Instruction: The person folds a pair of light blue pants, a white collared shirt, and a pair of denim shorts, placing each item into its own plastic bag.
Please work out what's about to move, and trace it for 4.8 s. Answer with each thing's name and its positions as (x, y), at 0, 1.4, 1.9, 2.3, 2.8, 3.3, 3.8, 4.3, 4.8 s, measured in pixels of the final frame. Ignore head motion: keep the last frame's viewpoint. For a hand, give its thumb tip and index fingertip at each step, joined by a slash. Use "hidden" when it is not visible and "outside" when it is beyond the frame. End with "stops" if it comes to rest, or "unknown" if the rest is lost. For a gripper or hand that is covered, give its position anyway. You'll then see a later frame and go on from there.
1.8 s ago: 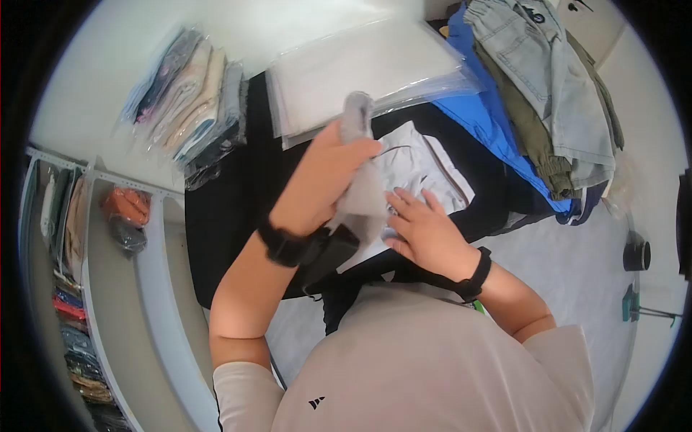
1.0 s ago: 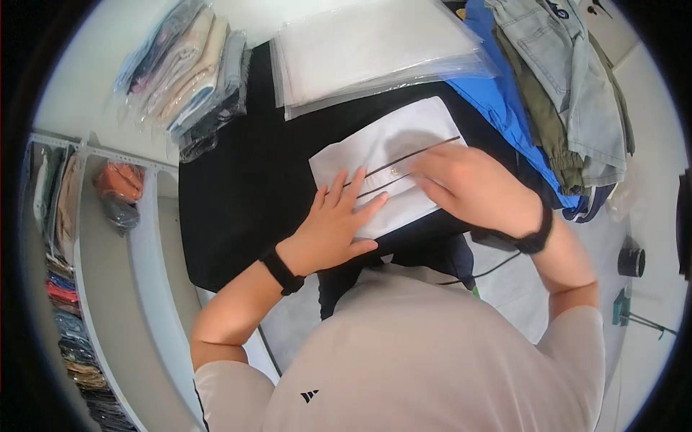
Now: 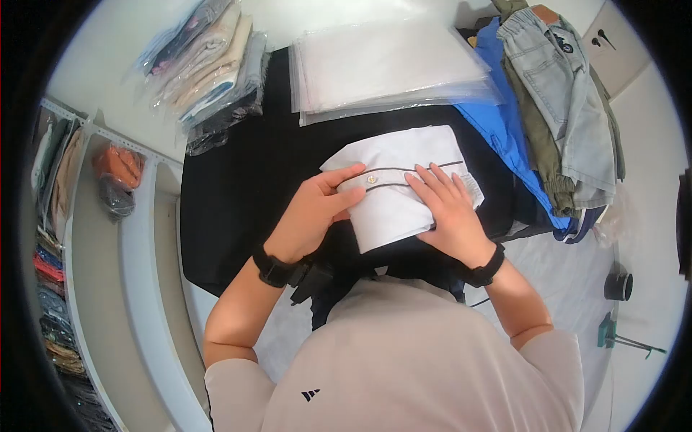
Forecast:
white collared shirt with brown trim: (400, 187) (466, 177) (519, 177) (577, 207) (558, 203) (471, 238) (471, 238) (464, 231) (447, 179)
clear plastic bag: (387, 63) (395, 64) (380, 98) (413, 158) (408, 155) (414, 146) (414, 143) (426, 136) (409, 149)
left hand: (363, 193)/(365, 169) (339, 98)/(335, 99) (391, 162)/(385, 156) (369, 224)/(381, 190) (385, 235)/(394, 199) (383, 177)/(412, 149) (381, 182)/(407, 157) (395, 182)/(429, 147) (398, 213)/(429, 181)
right hand: (420, 224)/(410, 177) (482, 186)/(470, 171) (538, 205)/(528, 182) (592, 240)/(586, 221) (581, 235)/(574, 215) (498, 243)/(482, 227) (499, 245)/(482, 226) (486, 219)/(468, 207) (461, 174)/(448, 165)

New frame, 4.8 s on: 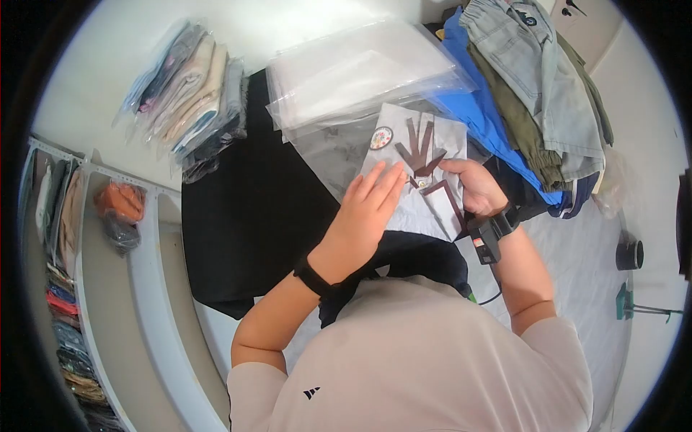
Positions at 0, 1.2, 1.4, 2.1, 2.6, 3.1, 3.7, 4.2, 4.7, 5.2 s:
white collared shirt with brown trim: (417, 171) (347, 109) (340, 96) (331, 114) (346, 127) (350, 130) (350, 130) (350, 130) (347, 159) (352, 163)
clear plastic bag: (381, 149) (377, 149) (368, 139) (348, 165) (359, 183) (350, 191) (352, 198) (363, 197) (351, 215) (348, 215)
left hand: (377, 211)/(402, 176) (383, 258)/(394, 237) (383, 259)/(394, 240) (290, 248)/(285, 236) (304, 245)/(292, 222) (317, 275)/(316, 265) (313, 270)/(313, 264) (312, 268)/(313, 264) (285, 292)/(292, 263) (303, 261)/(306, 232)
right hand: (438, 164)/(424, 158) (360, 123)/(350, 124) (350, 112)/(348, 117) (450, 198)/(437, 199) (450, 181)/(450, 153) (410, 259)/(402, 251) (369, 269)/(366, 265) (472, 237)/(456, 216) (442, 233)/(427, 200) (436, 215)/(424, 204)

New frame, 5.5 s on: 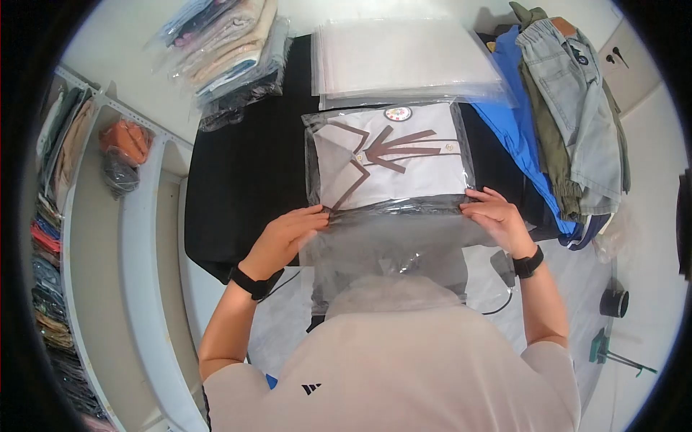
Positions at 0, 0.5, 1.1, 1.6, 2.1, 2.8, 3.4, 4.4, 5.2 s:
white collared shirt with brown trim: (389, 157) (388, 159) (390, 159) (386, 154) (386, 154) (386, 154) (386, 154) (389, 144) (371, 130)
clear plastic bag: (389, 200) (390, 160) (392, 152) (384, 152) (384, 150) (382, 144) (383, 142) (390, 141) (372, 127)
left hand: (315, 235)/(326, 225) (306, 185)/(316, 211) (311, 170)/(317, 199) (380, 183)/(395, 144) (377, 189)/(390, 150) (359, 175)/(373, 135) (361, 177)/(372, 137) (332, 177)/(334, 164) (278, 127)/(300, 121)
right hand: (471, 221)/(466, 213) (473, 175)/(467, 194) (408, 197)/(408, 163) (411, 182)/(403, 150) (411, 184)/(398, 154) (423, 165)/(401, 136) unknown

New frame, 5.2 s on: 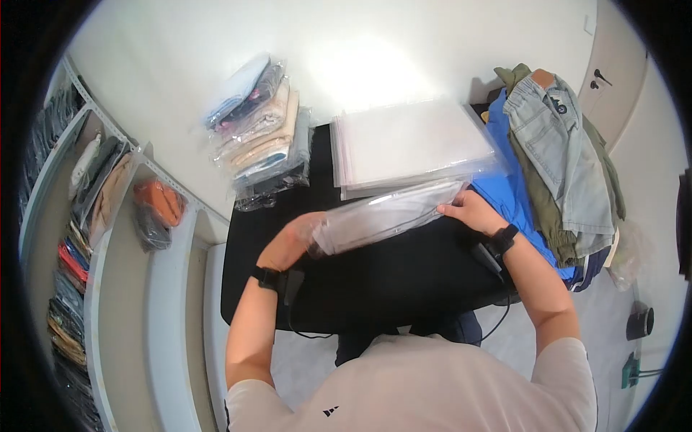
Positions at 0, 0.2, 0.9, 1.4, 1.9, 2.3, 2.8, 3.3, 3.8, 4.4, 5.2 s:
white collared shirt with brown trim: (384, 218) (381, 219) (388, 241) (388, 238) (388, 241) (387, 241) (388, 241) (387, 239) (387, 239) (380, 233) (240, 77)
clear plastic bag: (384, 218) (381, 219) (389, 242) (389, 239) (388, 242) (387, 242) (388, 241) (388, 240) (387, 239) (380, 233) (240, 77)
left hand: (311, 220)/(327, 214) (311, 238)/(327, 217) (321, 243)/(321, 251) (327, 240)/(326, 249) (325, 238)/(323, 250) (306, 217)/(312, 204) (317, 219)/(320, 211) (307, 213)/(306, 215) (323, 225)/(331, 234) (326, 220)/(342, 214) (202, 88)/(215, 90)
right hand: (439, 209)/(446, 211) (436, 206)/(449, 212) (446, 222)/(444, 230) (444, 224)/(447, 235) (444, 229)/(450, 235) (444, 228)/(449, 235) (445, 227)/(448, 234) (445, 227)/(449, 234) (445, 226)/(449, 235) (454, 216)/(453, 232) (464, 211)/(454, 227)

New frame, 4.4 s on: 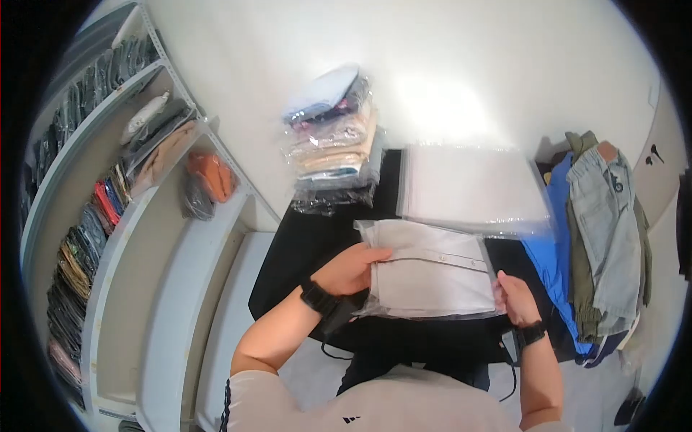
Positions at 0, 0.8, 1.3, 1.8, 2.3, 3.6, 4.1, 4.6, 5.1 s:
white collared shirt with brown trim: (430, 271) (330, 82) (323, 93) stops
clear plastic bag: (430, 271) (330, 82) (323, 93) stops
light blue denim shorts: (605, 232) (605, 232) (605, 232) (605, 232) (598, 212) (491, 307) (436, 319) (428, 325) (419, 321)
left hand: (390, 249)/(404, 246) (290, 82)/(302, 88) (316, 139)/(329, 138) (381, 235)/(386, 235) (382, 236)/(386, 236) (404, 260)/(413, 250) (292, 279)/(302, 279) (299, 301)/(311, 292) (330, 308)/(344, 275)
right hand: (502, 273)/(496, 287) (511, 270)/(498, 283) (509, 270)/(498, 282) (566, 231)/(565, 230) (627, 173)/(624, 178) (499, 376)/(503, 370) (501, 394)/(509, 388) (497, 393)/(506, 383) (441, 334)/(443, 304)

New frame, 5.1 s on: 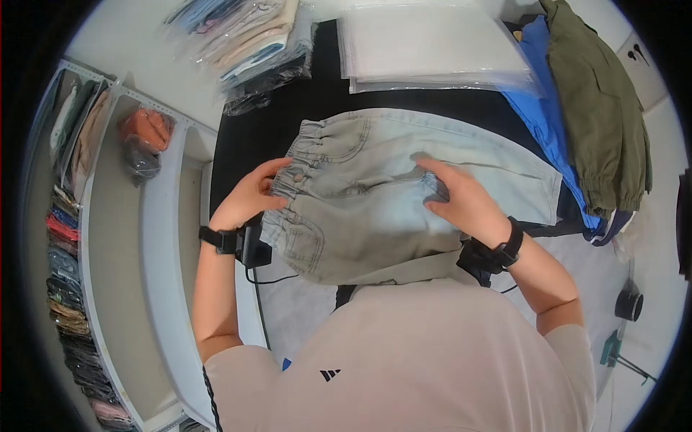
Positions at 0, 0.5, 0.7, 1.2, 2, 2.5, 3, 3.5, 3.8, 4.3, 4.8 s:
light blue denim shorts: (400, 197) (395, 194) (393, 221) (327, 200) (398, 168) (412, 166) (413, 163) (395, 170) (394, 172) (385, 177) (388, 175)
left hand: (287, 207)/(294, 162) (249, 217)/(259, 173) (197, 242)/(170, 207) (99, 170)/(82, 139) (251, 210)/(256, 191) (264, 192)/(256, 166) (251, 169)/(246, 138) (274, 151)/(270, 146) (255, 192)/(253, 178) (250, 169)/(252, 171) (270, 165)/(266, 151)
right hand: (431, 207)/(424, 168) (513, 219)/(518, 204) (591, 258)/(605, 247) (530, 209)/(529, 195) (507, 214)/(510, 202) (517, 130)/(510, 126) (531, 190)/(522, 178) (516, 119)/(509, 124) (514, 119)/(505, 123) (512, 123)/(505, 127) (494, 122)/(494, 100)

